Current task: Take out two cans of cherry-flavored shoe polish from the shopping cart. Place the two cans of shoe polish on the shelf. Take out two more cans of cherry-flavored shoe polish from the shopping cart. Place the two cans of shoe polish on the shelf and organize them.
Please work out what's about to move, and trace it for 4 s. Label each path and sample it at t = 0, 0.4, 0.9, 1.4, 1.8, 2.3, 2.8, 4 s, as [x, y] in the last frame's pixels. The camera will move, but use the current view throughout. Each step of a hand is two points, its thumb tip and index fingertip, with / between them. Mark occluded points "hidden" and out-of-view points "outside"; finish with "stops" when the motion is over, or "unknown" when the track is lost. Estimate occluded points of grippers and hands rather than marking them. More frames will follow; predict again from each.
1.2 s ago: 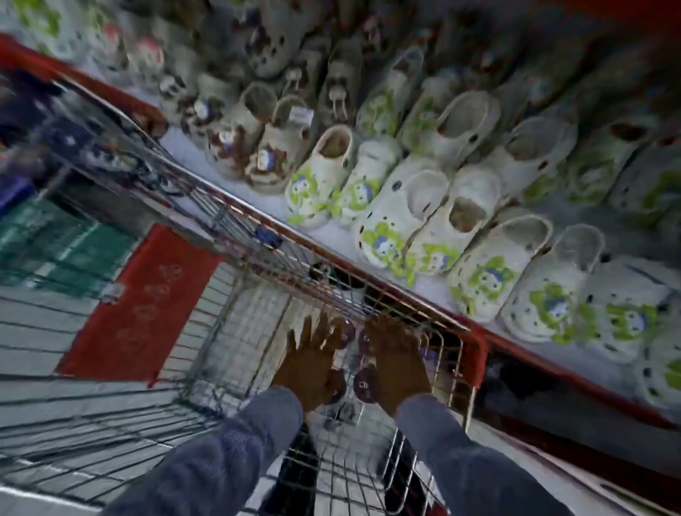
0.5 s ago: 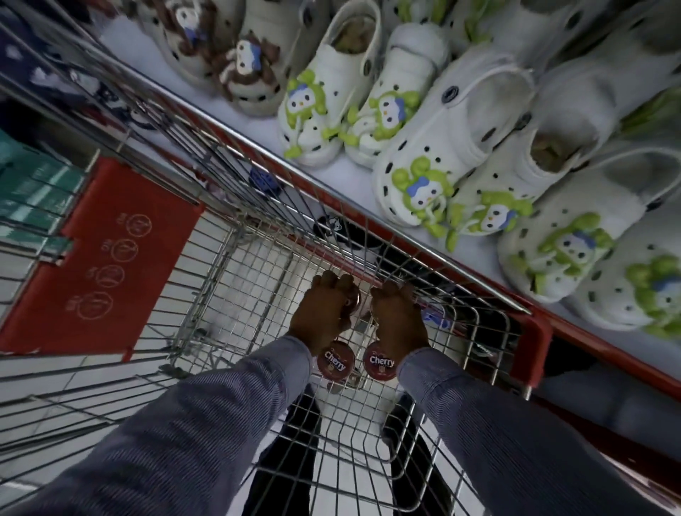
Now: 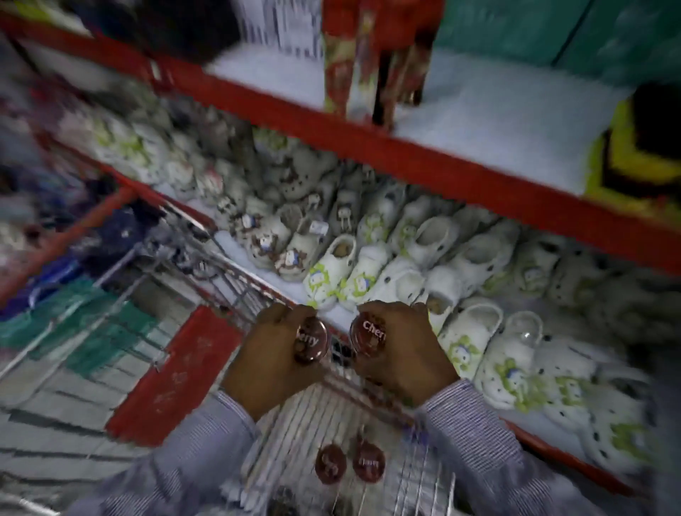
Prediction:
round dark red Cherry polish tin: [310, 339] [370, 159] [474, 92] [473, 102] [467, 102] stops
round dark red Cherry polish tin: [369, 334] [504, 125] [534, 88] [519, 111] [529, 108] stops
round dark red Cherry polish tin: [331, 463] hidden hidden hidden hidden hidden hidden [464, 100]
round dark red Cherry polish tin: [368, 462] [368, 462] [368, 462] [368, 462] [368, 462] [368, 462] hidden [541, 108]
left hand: [320, 373]/[315, 317] [396, 208]/[395, 119] [490, 115]/[469, 57] [482, 117]/[470, 74] [425, 259]/[433, 190] [341, 465]/[349, 416] [329, 475]/[343, 441] [468, 129]/[469, 66]
right hand: [348, 366]/[354, 314] [459, 174]/[479, 77] [505, 120]/[535, 77] [517, 126]/[532, 94] [459, 275]/[482, 200] [368, 470]/[367, 417] [370, 461]/[363, 434] [511, 147]/[533, 104]

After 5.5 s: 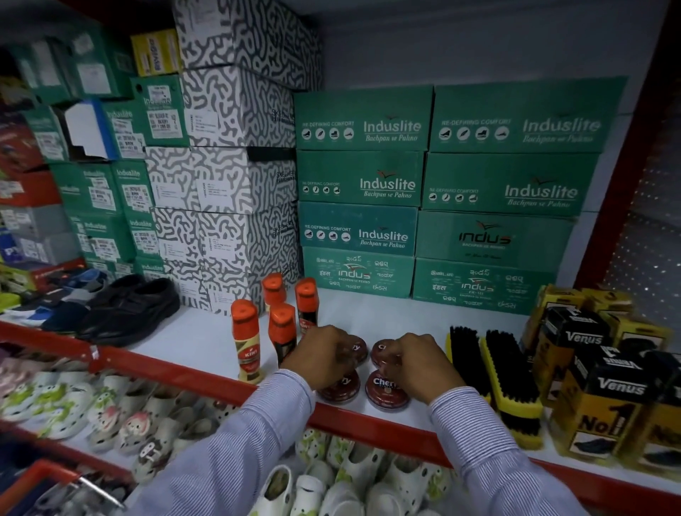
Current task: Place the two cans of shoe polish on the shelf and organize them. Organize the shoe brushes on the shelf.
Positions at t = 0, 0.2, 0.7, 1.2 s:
left hand: [354, 359]/[356, 353] [357, 390]/[356, 376] [358, 393]/[361, 376] [427, 378]/[430, 336]
right hand: [386, 368]/[379, 361] [378, 385]/[381, 378] [376, 387]/[379, 385] [476, 355]/[465, 332]

